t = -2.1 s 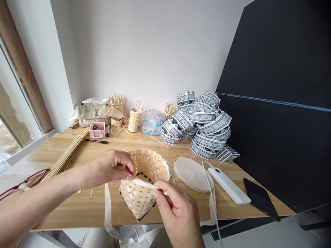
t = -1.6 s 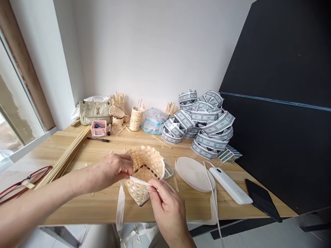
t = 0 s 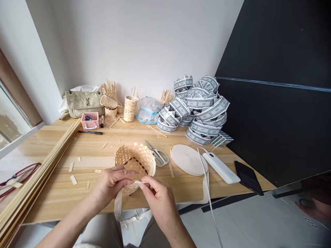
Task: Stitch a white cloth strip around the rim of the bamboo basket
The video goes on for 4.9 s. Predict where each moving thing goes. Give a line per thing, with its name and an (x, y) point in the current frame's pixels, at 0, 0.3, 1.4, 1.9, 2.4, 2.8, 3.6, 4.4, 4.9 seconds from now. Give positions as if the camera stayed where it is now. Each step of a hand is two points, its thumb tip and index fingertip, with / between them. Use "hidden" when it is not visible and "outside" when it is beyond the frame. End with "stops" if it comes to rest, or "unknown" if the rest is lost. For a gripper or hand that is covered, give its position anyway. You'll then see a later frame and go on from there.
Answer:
woven bamboo basket: (135, 165) (135, 166) (135, 165) (137, 165) (133, 160) (132, 161) (133, 161) (142, 185) (136, 182)
white cloth strip: (118, 201) (119, 201) (120, 207) (119, 207) (111, 226) (108, 219) (110, 218) (108, 217) (108, 210)
left hand: (132, 177)/(136, 180) (127, 178)/(138, 185) (135, 179)/(137, 187) (135, 183)/(139, 188) (115, 197)/(127, 192) (113, 194)/(128, 191) (117, 195)/(129, 191) (135, 195)/(133, 205) (138, 184)/(135, 187)
right hand: (143, 183)/(140, 188) (143, 183)/(140, 189) (144, 184)/(138, 185) (148, 187)/(144, 177) (164, 187)/(162, 204) (158, 186)/(156, 200) (156, 185)/(156, 201) (148, 182)/(148, 196) (138, 177)/(140, 185)

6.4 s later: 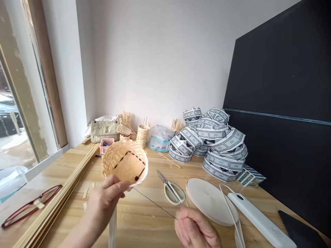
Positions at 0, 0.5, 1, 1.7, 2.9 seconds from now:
woven bamboo basket: (125, 163) (125, 161) (134, 177) (134, 188) (136, 165)
white cloth strip: (113, 227) (115, 215) (114, 219) (114, 231) (118, 225)
needle with dark thread: (175, 217) (127, 219) (139, 206) (153, 191) (131, 208)
left hand: (120, 185)/(131, 182) (115, 179)/(117, 177) (115, 187)/(115, 184) (114, 191)/(116, 195) (123, 172)/(122, 171)
right hand: (182, 216)/(172, 217) (122, 232)/(119, 233) (158, 217)/(153, 224) (159, 193)/(159, 198) (133, 209)/(128, 203)

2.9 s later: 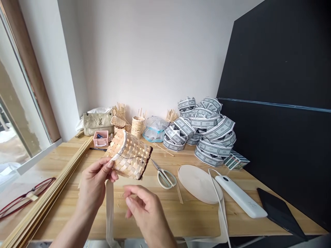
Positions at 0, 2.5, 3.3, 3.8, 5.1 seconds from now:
woven bamboo basket: (128, 155) (114, 157) (136, 162) (132, 161) (137, 160)
white cloth strip: (110, 210) (93, 209) (112, 212) (113, 213) (119, 235)
needle with dark thread: (124, 195) (192, 179) (129, 175) (130, 175) hidden
left hand: (115, 162)/(114, 161) (101, 163)/(102, 161) (123, 170)/(125, 170) (125, 172)/(127, 173) (133, 189)/(143, 184)
right hand: (126, 195)/(121, 191) (200, 179)/(195, 177) (139, 181)/(128, 171) (141, 182)/(129, 172) (146, 187)/(137, 180)

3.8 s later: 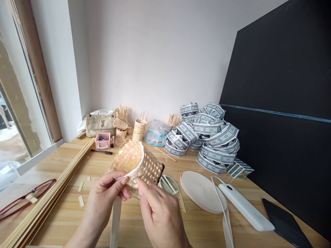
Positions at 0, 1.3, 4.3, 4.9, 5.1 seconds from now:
woven bamboo basket: (137, 166) (140, 165) (133, 194) (134, 177) (133, 178)
white cloth strip: (116, 220) (121, 244) (111, 239) outside outside
left hand: (129, 178)/(131, 178) (136, 195)/(146, 190) (130, 203)/(128, 210) (112, 219)/(129, 213) (110, 222)/(128, 215)
right hand: (146, 189)/(133, 177) (150, 194)/(141, 186) unknown

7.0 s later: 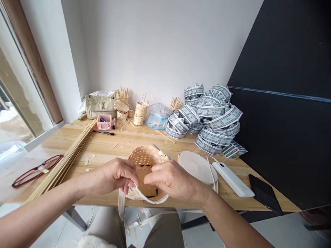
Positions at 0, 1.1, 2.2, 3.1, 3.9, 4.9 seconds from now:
woven bamboo basket: (147, 174) (141, 163) (139, 150) (125, 144) (134, 140) (110, 130)
white cloth strip: (122, 204) (120, 201) (120, 195) (110, 184) (120, 185) (108, 178)
needle with dark thread: hidden hidden hidden (162, 166) hidden (192, 163)
left hand: (137, 184)/(139, 196) (139, 171)/(137, 180) (134, 168)/(140, 171) (108, 151)/(114, 148) (128, 154)/(135, 152) (111, 142)/(114, 139)
right hand: (149, 178)/(148, 190) (140, 177)/(128, 155) (142, 172)/(129, 153) (164, 169)/(162, 176) (133, 157)/(127, 159) (203, 157)/(197, 160)

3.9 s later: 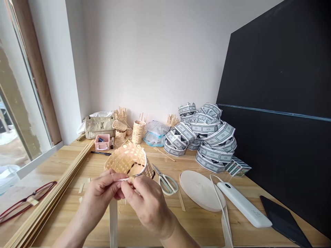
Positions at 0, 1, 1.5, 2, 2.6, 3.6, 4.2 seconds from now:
woven bamboo basket: (129, 165) (107, 154) (85, 150) (125, 163) (135, 164) (119, 159) (129, 164)
white cloth strip: (113, 220) (101, 211) (85, 211) (102, 214) (115, 218) (117, 239) (120, 244)
needle with dark thread: hidden (190, 189) (174, 188) (158, 186) (129, 180) (138, 186) (140, 191)
left hand: (124, 181)/(131, 179) (107, 167)/(110, 163) (90, 162)/(93, 159) (112, 168)/(110, 169) (125, 175)/(125, 176) (127, 186)/(134, 186) (133, 191)/(138, 188)
right hand: (127, 186)/(122, 187) (200, 183)/(195, 186) unknown

